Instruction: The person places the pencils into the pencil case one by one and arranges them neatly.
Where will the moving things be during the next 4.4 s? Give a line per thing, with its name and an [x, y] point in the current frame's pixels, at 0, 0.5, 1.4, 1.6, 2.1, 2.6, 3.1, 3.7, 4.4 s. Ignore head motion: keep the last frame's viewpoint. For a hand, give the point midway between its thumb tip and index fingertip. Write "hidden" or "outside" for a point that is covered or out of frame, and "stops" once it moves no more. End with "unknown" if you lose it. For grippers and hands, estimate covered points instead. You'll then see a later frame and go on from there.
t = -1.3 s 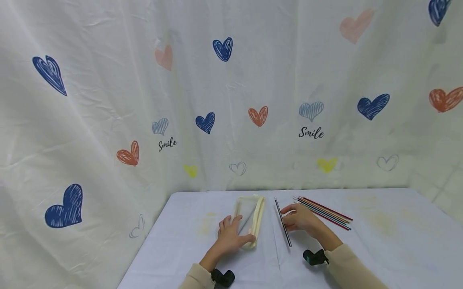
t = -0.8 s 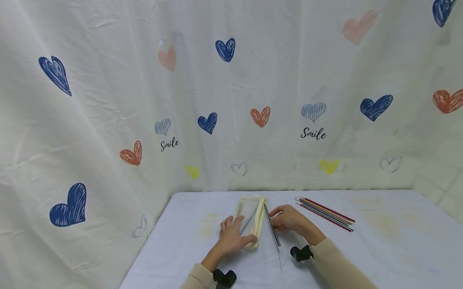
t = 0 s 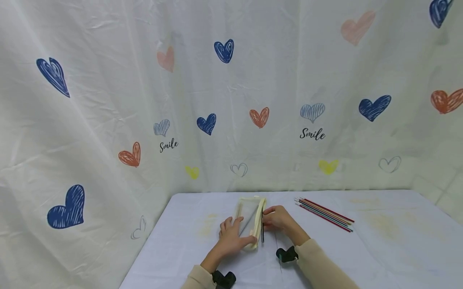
dark blue-green pencil: [263, 222] [260, 223] [259, 223] [258, 223] [247, 219] stops
right hand: [269, 219] [266, 218] [265, 216] [265, 216] [268, 216] [286, 209] [314, 206] [328, 210] [328, 218]

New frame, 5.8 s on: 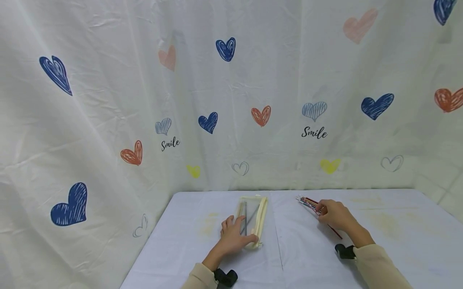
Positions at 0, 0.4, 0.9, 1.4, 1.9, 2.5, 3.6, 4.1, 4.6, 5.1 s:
red pencil: [320, 218] [319, 214] [309, 213] [301, 214] [294, 216] [287, 220] [270, 224] [264, 222] [261, 222] [253, 218]
right hand: [325, 217] [324, 213] [316, 211] [308, 209] [301, 212] [293, 217] [275, 220] [270, 217] stops

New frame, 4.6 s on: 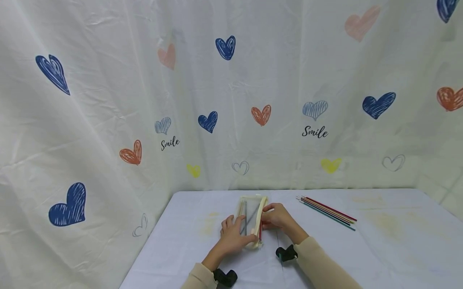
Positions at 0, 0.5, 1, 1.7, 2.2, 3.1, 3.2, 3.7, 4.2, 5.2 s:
red pencil: [261, 222] [253, 218] stops
right hand: [267, 216] [267, 218] [280, 214] [311, 207] [329, 205] [334, 214] [334, 215] [332, 217] [332, 218] [326, 214]

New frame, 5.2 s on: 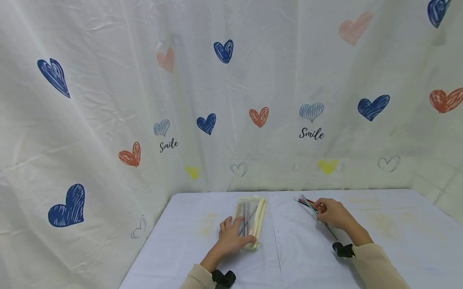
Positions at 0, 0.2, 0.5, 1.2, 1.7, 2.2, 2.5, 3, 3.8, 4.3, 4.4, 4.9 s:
teal pencil: [319, 218] [317, 216] [314, 214] [308, 215] [301, 218] [282, 224] [274, 226] [267, 224] [259, 224] [251, 218] stops
right hand: [323, 214] [321, 213] [319, 211] [313, 209] [307, 212] [289, 218] [280, 221] [272, 220] [267, 216] [267, 217] [270, 216] [292, 211]

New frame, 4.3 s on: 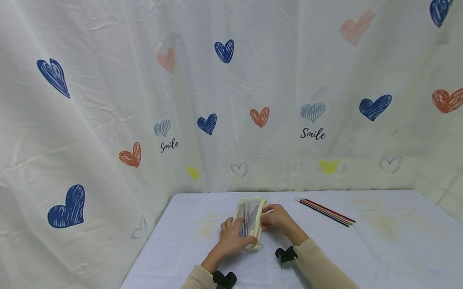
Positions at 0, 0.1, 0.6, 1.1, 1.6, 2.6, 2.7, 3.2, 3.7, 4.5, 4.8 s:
dark navy pencil: [324, 214] [324, 214] [324, 214] [324, 214] [324, 214] [322, 216] [322, 216] [320, 216] [319, 214] [315, 210] [312, 210]
right hand: [268, 218] [271, 217] [294, 211] [313, 205] [325, 205] [331, 216] [331, 217] [328, 219] [325, 217] [320, 212] [318, 212]

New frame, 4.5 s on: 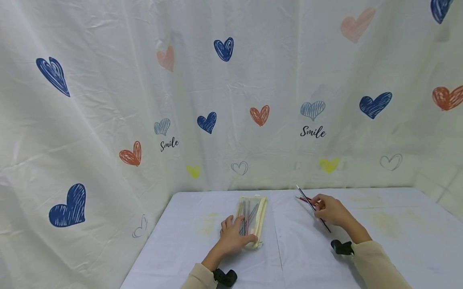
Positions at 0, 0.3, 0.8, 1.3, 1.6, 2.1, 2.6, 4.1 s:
dark navy pencil: [314, 209] [311, 209] [305, 210] [302, 209] [299, 210] [290, 219] [282, 223] [264, 220]
right hand: [320, 210] [318, 210] [312, 210] [308, 210] [305, 212] [297, 220] [289, 224] [272, 219]

